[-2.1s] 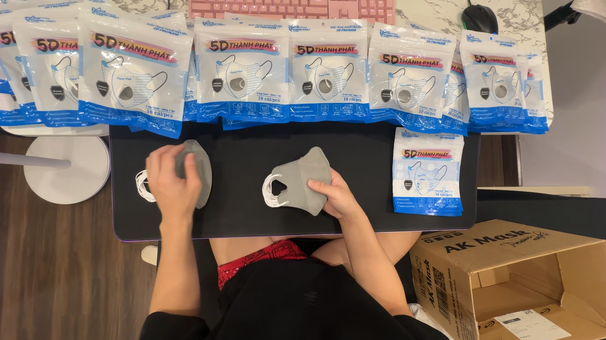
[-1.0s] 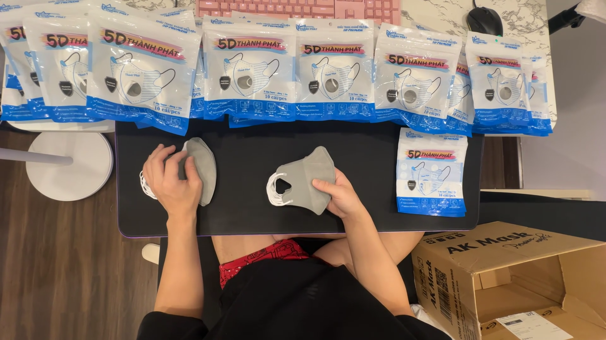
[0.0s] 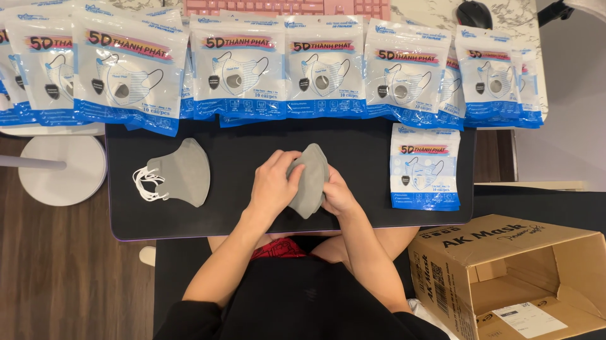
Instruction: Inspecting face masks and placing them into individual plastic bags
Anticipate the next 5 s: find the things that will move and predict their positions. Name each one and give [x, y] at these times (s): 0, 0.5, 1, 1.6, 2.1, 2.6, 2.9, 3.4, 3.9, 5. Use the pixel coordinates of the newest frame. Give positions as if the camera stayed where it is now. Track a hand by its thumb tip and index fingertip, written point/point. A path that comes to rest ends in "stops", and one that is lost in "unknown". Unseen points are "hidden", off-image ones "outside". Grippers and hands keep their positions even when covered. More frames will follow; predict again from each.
stack of gray face masks: [311, 181] [313, 179] [300, 177] [301, 176] [328, 186] [320, 192] [316, 198] [313, 200] [308, 215] [321, 217]
blue and white plastic mask bag: [424, 168] [424, 168] [424, 168] [409, 172] [292, 186] [263, 179] [260, 186] [252, 166] [254, 177] [287, 176]
left hand: [301, 164]/[300, 155] [307, 162]/[303, 154] [404, 167]/[382, 156] [398, 165]/[390, 164] [287, 151]/[287, 146] [317, 209]/[308, 183] [301, 215]/[301, 191] [281, 190]/[283, 190] [295, 199]/[287, 190] [309, 214]/[321, 195]
right hand: [308, 180]/[306, 167] [307, 179]/[305, 166] [304, 179]/[305, 164] [306, 178]/[308, 166] [304, 190]/[309, 183] [300, 196]/[304, 193] [305, 204]/[306, 197] [308, 201]/[309, 192] [313, 222]/[311, 202] [301, 201]/[314, 195]

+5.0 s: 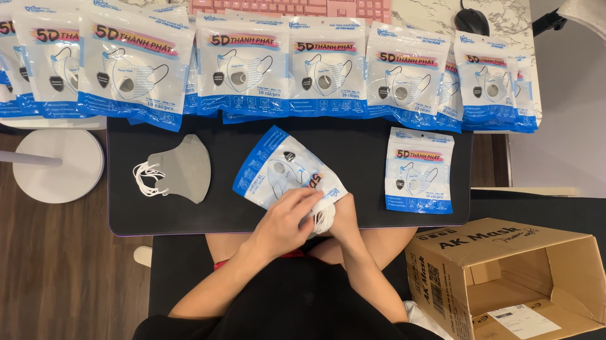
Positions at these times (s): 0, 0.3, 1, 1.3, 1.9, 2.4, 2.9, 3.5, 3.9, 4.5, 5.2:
blue and white plastic mask bag: [289, 177] [304, 176] [301, 179] [304, 193] [316, 204] [305, 215] [302, 210] [306, 214] [305, 215] [304, 216] [314, 204]
left hand: [311, 214]/[322, 195] [314, 217]/[317, 208] [313, 216]/[315, 204] [336, 245]/[333, 219] [294, 221]/[310, 204] [283, 213]/[287, 205] [282, 210]/[282, 214] [293, 211]/[296, 216] [296, 212]/[299, 217] [304, 215]/[304, 219] [298, 213]/[295, 201]
right hand: [302, 202]/[315, 196] [306, 199]/[319, 192] [314, 193]/[326, 183] [316, 199]/[330, 184] [330, 228]/[339, 209] [342, 211]/[355, 212] [329, 214]/[330, 206] [321, 212]/[324, 212] [311, 220]/[316, 211] [306, 218]/[305, 216] [314, 213]/[330, 199]

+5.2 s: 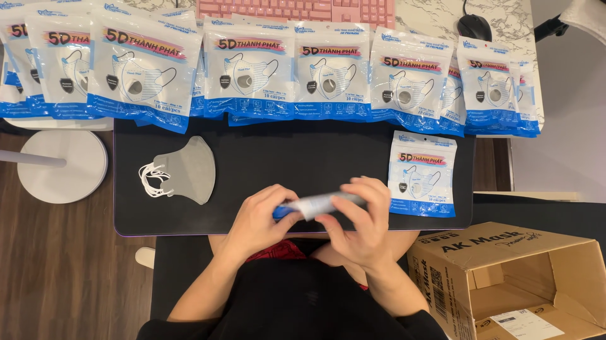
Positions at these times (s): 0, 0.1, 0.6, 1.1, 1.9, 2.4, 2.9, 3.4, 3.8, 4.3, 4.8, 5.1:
blue and white plastic mask bag: [317, 205] [308, 185] [460, 105] [457, 74] [449, 79] stops
gray face mask: [189, 170] [189, 170] [189, 170] [189, 170] [189, 170] [197, 167] [210, 177] [312, 183] [308, 180] [308, 180] [305, 178] [304, 177]
left hand: [300, 214]/[298, 202] [300, 204]/[286, 193] [292, 247]/[298, 203] [235, 206]/[223, 174] [199, 164]/[183, 147] [194, 161]/[180, 145] [190, 176]/[188, 182] [310, 169]/[308, 163] [277, 166]/[280, 159] [184, 160]/[183, 148] stops
right hand: [317, 214]/[333, 200] [310, 225]/[336, 209] [443, 139]/[470, 144] [466, 93]/[458, 117] [379, 153]/[371, 160] [315, 177]/[299, 165] [320, 175]/[301, 166] [317, 179]/[305, 168] [313, 176]/[301, 163] [318, 172]/[298, 161] [315, 171]/[298, 163] [313, 171]/[299, 166]

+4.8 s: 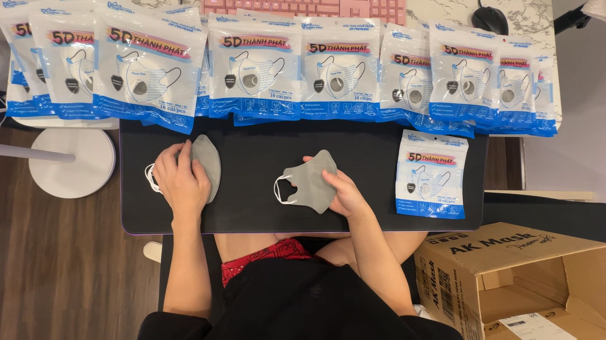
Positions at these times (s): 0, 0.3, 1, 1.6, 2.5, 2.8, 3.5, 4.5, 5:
gray face mask: [205, 168] [205, 167] [202, 181] [322, 184] [322, 184] hidden hidden hidden hidden
gray face mask: hidden hidden [196, 167] [196, 167] [196, 167] [196, 167] [207, 171] [279, 180] [322, 185]
left hand: [193, 160]/[190, 144] [194, 161]/[189, 144] [176, 173]/[176, 184] [314, 164]/[312, 162] [307, 163]/[304, 157] [219, 152]/[219, 145] [199, 154]/[193, 145] [260, 169]/[252, 147] [311, 169]/[312, 161]
right hand: [322, 171]/[304, 162] [319, 170]/[305, 165] [324, 168]/[305, 160] [330, 169]/[314, 165] [321, 180]/[311, 169] [317, 177]/[308, 165] [317, 179]/[307, 164] [318, 178]/[307, 164] [327, 178]/[317, 171]

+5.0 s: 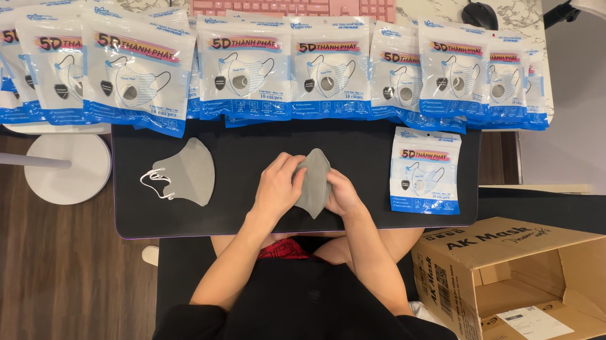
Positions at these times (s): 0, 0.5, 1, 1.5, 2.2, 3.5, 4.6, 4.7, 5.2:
gray face mask: [189, 172] [189, 172] [189, 172] [189, 172] [194, 172] [315, 182] hidden hidden hidden
left hand: [303, 167]/[304, 160] [304, 169]/[302, 157] [187, 156]/[188, 150] [189, 158]/[181, 146] [188, 158]/[184, 159] [309, 165]/[307, 154] [194, 157]/[184, 150] [196, 157]/[184, 148] [198, 154]/[184, 146]
right hand: [321, 176]/[311, 170] [311, 179]/[304, 166] [307, 178]/[300, 162] [307, 179]/[299, 162] [308, 181]/[299, 161] [329, 160]/[309, 158] [305, 181]/[300, 162] stops

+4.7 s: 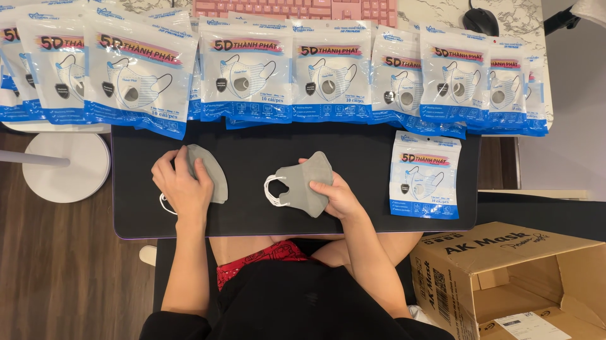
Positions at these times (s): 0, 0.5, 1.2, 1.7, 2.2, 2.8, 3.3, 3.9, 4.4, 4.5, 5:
gray face mask: [308, 184] [308, 184] [308, 184] [308, 185] [323, 181] [317, 184] [308, 183] stops
gray face mask: [209, 175] [205, 174] [204, 174] [205, 183] [309, 187] [316, 185] hidden hidden hidden hidden hidden
gray face mask: hidden hidden hidden hidden [195, 175] [195, 175] [195, 175] [205, 176] [205, 177] [205, 177] [240, 180]
left hand: [198, 157]/[186, 149] [200, 155]/[185, 147] [203, 154]/[189, 155] [192, 169]/[189, 168] [304, 168]/[306, 161] [309, 166]/[309, 160] [237, 157]/[234, 149] [198, 158]/[188, 153] [192, 160]/[187, 165] [190, 159]/[186, 162] [219, 163]/[215, 157]

